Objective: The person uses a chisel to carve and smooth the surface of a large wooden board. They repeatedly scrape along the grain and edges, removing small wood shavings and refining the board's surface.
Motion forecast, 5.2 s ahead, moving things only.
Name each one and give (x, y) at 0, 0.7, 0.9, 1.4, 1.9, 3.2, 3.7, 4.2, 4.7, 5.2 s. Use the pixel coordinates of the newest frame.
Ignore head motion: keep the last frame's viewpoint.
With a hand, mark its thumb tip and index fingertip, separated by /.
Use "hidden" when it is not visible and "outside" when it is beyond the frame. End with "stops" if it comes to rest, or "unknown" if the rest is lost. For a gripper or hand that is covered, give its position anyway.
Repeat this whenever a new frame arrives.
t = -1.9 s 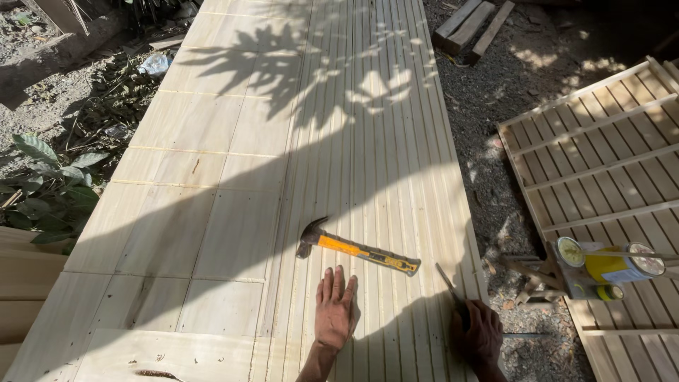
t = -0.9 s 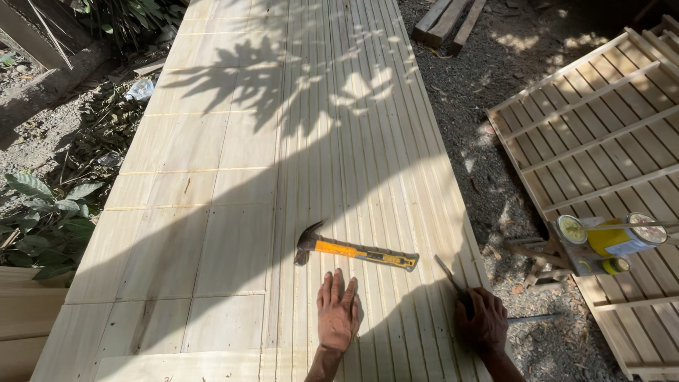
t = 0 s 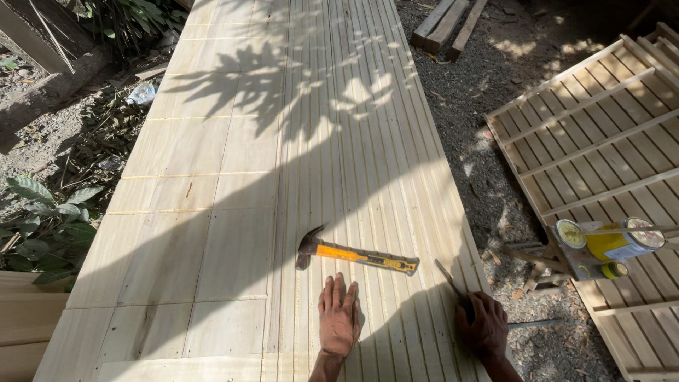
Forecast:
green-handled chisel: (457, 291) (457, 289) (457, 289) (457, 288) (456, 289) (459, 288) (449, 286) (459, 284) (489, 285) (489, 285)
left hand: (356, 301)/(353, 281) (357, 301)/(354, 281) (357, 300)/(355, 280) (357, 301)/(356, 282) (357, 301)/(354, 282) (360, 298)/(356, 278) (340, 301)/(340, 280) (376, 304)/(345, 278) (417, 332)/(390, 307) (390, 344)/(367, 321)
right hand: (458, 307)/(469, 291) (458, 306)/(470, 290) (458, 304)/(469, 288) (458, 302)/(471, 287) (456, 303)/(470, 287) (459, 303)/(472, 287) (442, 298)/(453, 287) (430, 293)/(453, 273) outside outside

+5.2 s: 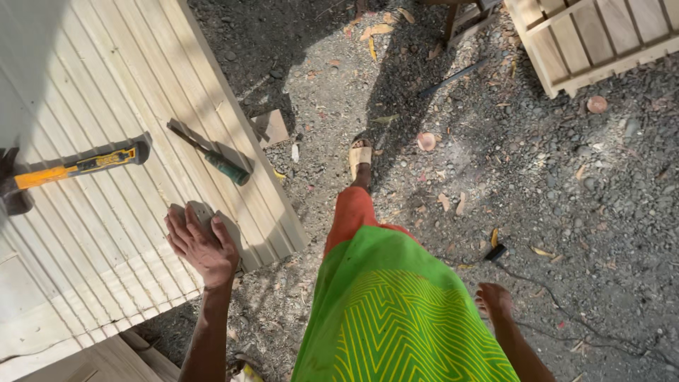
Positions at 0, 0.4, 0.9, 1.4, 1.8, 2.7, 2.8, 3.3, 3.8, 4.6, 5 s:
green-handled chisel: (209, 154) (209, 154) (209, 154) (209, 154) (209, 154) (275, 229) (269, 232) (276, 265) (281, 295) (215, 325) (198, 312)
left hand: (216, 215)/(187, 202) (208, 205)/(184, 210) (222, 200)/(188, 211) (239, 158)/(205, 175) (242, 151)/(211, 162) (316, 195)/(283, 232) (314, 196)/(284, 226) (318, 201)/(284, 216) (312, 215)/(273, 225) (287, 217)/(265, 225) (296, 203)/(273, 222)
right hand: (470, 275)/(470, 282) (458, 151)/(462, 153) (400, 102)/(400, 98) (408, 83)/(409, 76) (199, 80)/(169, 44) (317, 178)/(301, 170) (314, 178)/(297, 171) (321, 202)/(300, 191) (308, 226)/(299, 214) (254, 238)/(253, 229) (236, 233)/(241, 224)

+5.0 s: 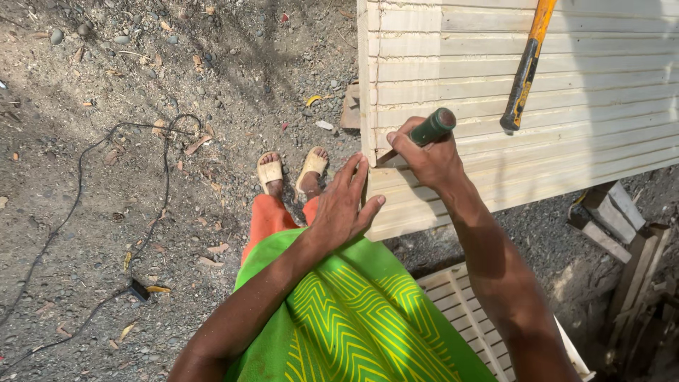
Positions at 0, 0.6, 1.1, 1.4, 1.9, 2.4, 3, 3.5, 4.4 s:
green-handled chisel: (416, 137) (417, 197) (405, 195) (391, 211) (408, 200) (435, 189) (408, 239) (390, 219) (380, 214)
left hand: (379, 199)/(361, 159) (382, 201)/(364, 158) (381, 201)/(364, 159) (375, 204)/(364, 160) (382, 200)/(364, 158) (376, 189)/(369, 156) (372, 172)/(365, 152) (362, 186)/(357, 162) (367, 195)/(366, 175)
right hand: (390, 137)/(395, 148) (410, 181)/(412, 184) (396, 184)/(399, 186) (372, 197)/(383, 201) (406, 184)/(407, 191) (418, 169)/(419, 160) (376, 288)/(393, 230) (371, 236)/(388, 211) (368, 223)/(378, 196)

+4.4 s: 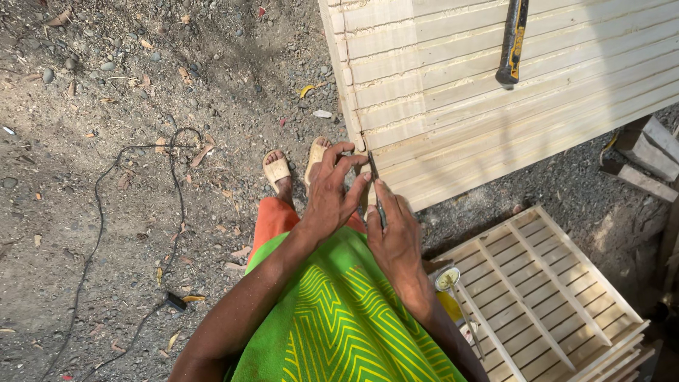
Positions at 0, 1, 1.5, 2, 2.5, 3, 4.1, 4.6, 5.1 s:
green-handled chisel: (379, 198) (376, 179) (398, 180) (379, 176) (373, 170) (389, 158) (377, 164) (411, 118) (417, 131)
left hand: (367, 180)/(363, 159) (358, 162)/(352, 139) (365, 147)/(358, 139) (323, 164)/(316, 150) (362, 164)/(356, 134) (366, 166)/(355, 126) (369, 169)/(357, 125) (366, 165)/(352, 122) (369, 166)/(354, 120)
right hand: (373, 208)/(379, 179) (374, 192)/(377, 166) (395, 194)/(399, 170) (378, 193)/(380, 170) (370, 182)/(372, 156) (389, 165)/(383, 154) (374, 176)/(377, 151) (392, 135)/(385, 131) (397, 134)/(389, 126)

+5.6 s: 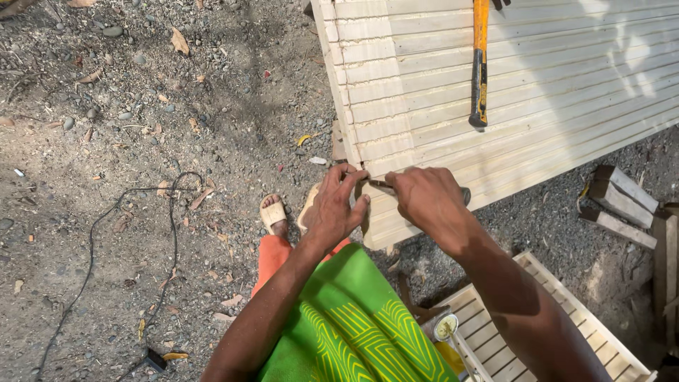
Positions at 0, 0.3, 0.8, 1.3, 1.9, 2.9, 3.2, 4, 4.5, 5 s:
green-handled chisel: (416, 189) (422, 212) (386, 225) (379, 210) (375, 204) (379, 197) (374, 197) (376, 201) (396, 185) (399, 192)
left hand: (367, 198)/(364, 171) (368, 184)/(359, 171) (335, 157)/(330, 156) (329, 212)/(325, 196) (362, 225)/(362, 194) (364, 196)/(353, 170) (361, 194)/(348, 170) (354, 197)/(347, 175) (356, 194)/(355, 169) (354, 194)/(351, 165)
right hand: (399, 185)/(392, 182) (425, 219)/(423, 205) (382, 235)/(384, 216) (377, 222)/(381, 199) (366, 221)/(376, 200) (378, 202)/(378, 185) (371, 208)/(373, 190) (380, 215)/(378, 199) (397, 183)/(387, 181) (383, 190)/(380, 184)

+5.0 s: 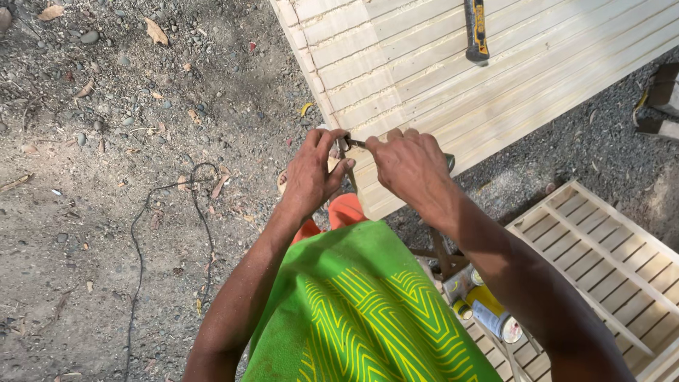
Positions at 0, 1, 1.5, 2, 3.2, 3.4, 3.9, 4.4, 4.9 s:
green-handled chisel: (398, 152) (403, 150) (409, 153) (391, 167) (396, 166) (404, 170) (412, 170) (407, 167) (376, 146)
left hand: (352, 162)/(343, 131) (359, 162)/(339, 153) (321, 168)/(322, 157) (349, 160)/(346, 148) (327, 178)/(317, 163) (358, 166)/(348, 134) (358, 160)/(349, 128) (275, 80)/(251, 51) (304, 67)/(309, 56)
right hand: (380, 153)/(377, 147) (387, 151)/(387, 149) (405, 154)/(404, 152) (389, 158)/(395, 161) (391, 171)/(393, 156) (400, 162)/(398, 150) (414, 159)/(409, 146) (408, 157)/(403, 143) (374, 147)/(374, 126)

